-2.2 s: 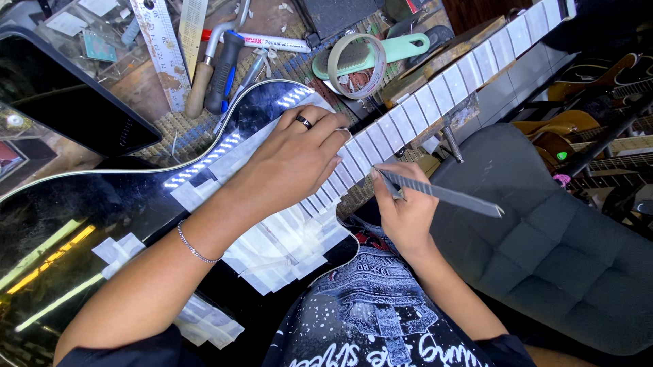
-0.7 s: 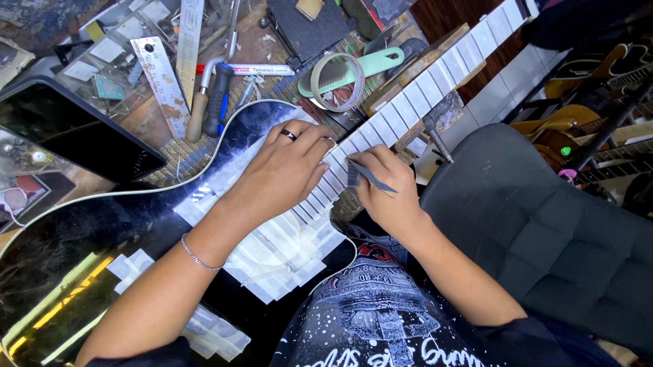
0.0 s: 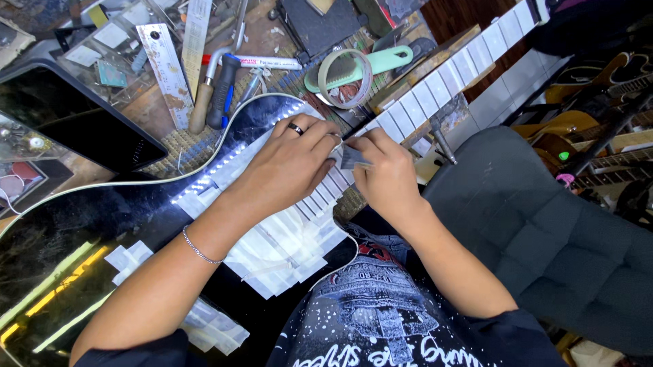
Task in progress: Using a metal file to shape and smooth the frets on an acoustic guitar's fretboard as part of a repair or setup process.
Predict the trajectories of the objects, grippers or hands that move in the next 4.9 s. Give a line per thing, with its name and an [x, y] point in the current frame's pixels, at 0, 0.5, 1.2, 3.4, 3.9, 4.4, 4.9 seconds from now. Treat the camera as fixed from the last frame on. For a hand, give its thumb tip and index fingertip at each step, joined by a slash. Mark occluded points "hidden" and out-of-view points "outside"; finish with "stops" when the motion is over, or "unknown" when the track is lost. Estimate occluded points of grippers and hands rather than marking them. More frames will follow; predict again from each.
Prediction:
long gray abrasive strip: [353, 158] [399, 191] [388, 179] [476, 112] [447, 84] [461, 143] [399, 196]
right hand: [362, 158]/[351, 145] [379, 181]/[370, 176] [362, 165]/[362, 164] [407, 145]/[405, 148] [387, 123]/[383, 124] [400, 161]/[396, 152] [373, 176]/[367, 171]

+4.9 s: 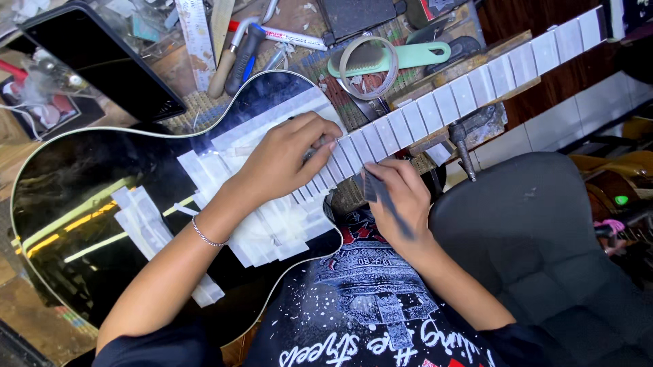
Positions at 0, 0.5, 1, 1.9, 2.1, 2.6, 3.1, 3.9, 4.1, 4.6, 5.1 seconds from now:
long gray abrasive strip: [387, 201] [358, 190] [347, 201] [405, 222] [377, 213] [359, 197] [332, 199] [321, 182] [332, 199] [402, 239] [429, 228]
left hand: [331, 143]/[338, 139] [328, 141]/[333, 138] [324, 142]/[327, 137] [327, 145]/[330, 142] [328, 146]/[328, 143] [324, 146]/[325, 144] [324, 148]/[325, 144] [322, 146]/[323, 141] [323, 146]/[325, 143] [325, 146]/[326, 144] [330, 163]/[327, 159]
right hand: [365, 176]/[362, 169] [355, 155]/[354, 147] [360, 161]/[353, 154] [364, 188]/[364, 182] [356, 166]/[354, 148] [353, 159]/[350, 148] [360, 160]/[353, 148] [351, 144]/[346, 133] [358, 159]/[353, 148] [389, 230]/[391, 209] [385, 199]/[374, 191]

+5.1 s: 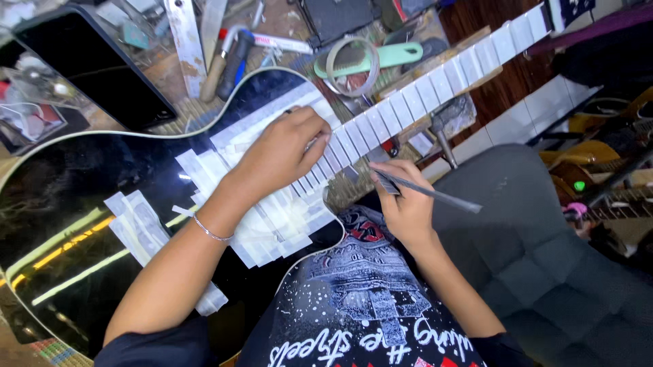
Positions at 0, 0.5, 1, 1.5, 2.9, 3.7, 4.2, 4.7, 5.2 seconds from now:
long gray abrasive strip: [421, 190] [403, 191] [310, 294] [314, 345] [234, 321] [269, 337] [285, 355] [217, 339] [202, 347]
left hand: [328, 140]/[325, 138] [318, 193]/[323, 181] [250, 331]/[234, 318] outside outside outside outside outside outside
right hand: [381, 168]/[370, 163] [324, 195]/[321, 192] [285, 350]/[244, 337] outside outside outside outside outside outside

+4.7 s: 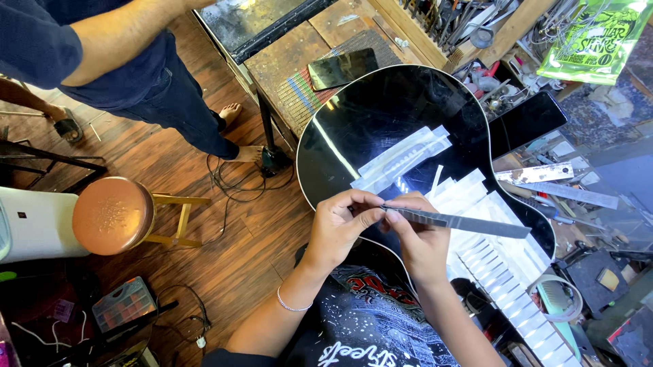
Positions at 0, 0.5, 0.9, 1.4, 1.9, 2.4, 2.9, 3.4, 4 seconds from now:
long gray abrasive strip: [454, 221] [438, 209] [442, 216] [449, 221] [443, 214] [417, 201] [407, 199] [403, 199] [396, 198]
left hand: [394, 214]/[389, 202] [381, 215]/[375, 208] [381, 219]/[378, 211] [380, 224]/[376, 222] [383, 226]/[379, 221] [357, 218]/[355, 215] [350, 220]/[347, 216] [347, 220]/[344, 215] [341, 220]/[338, 216]
right hand: [389, 210]/[386, 205] [379, 211]/[375, 205] [378, 217]/[379, 207] [382, 218]/[380, 214] [383, 214]/[381, 213] [356, 210]/[353, 206] [351, 211]/[348, 207] [350, 209]/[347, 206] [345, 208]/[341, 206]

